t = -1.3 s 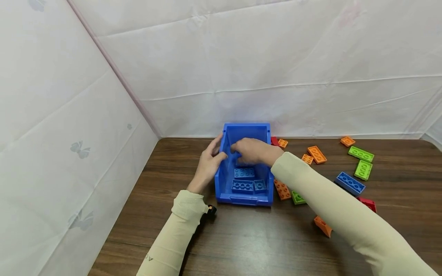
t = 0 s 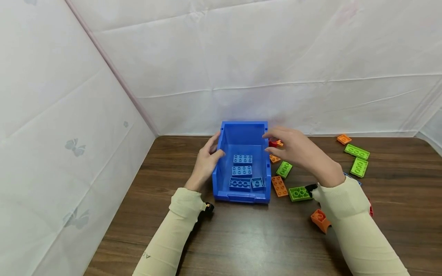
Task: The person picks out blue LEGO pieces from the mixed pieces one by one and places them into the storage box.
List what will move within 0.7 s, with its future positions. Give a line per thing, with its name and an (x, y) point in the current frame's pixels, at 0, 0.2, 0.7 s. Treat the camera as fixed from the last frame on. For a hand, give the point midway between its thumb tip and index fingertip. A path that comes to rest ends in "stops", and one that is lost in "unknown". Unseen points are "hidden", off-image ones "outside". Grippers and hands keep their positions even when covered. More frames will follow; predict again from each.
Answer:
right hand: (260, 146) (262, 147) (269, 146)

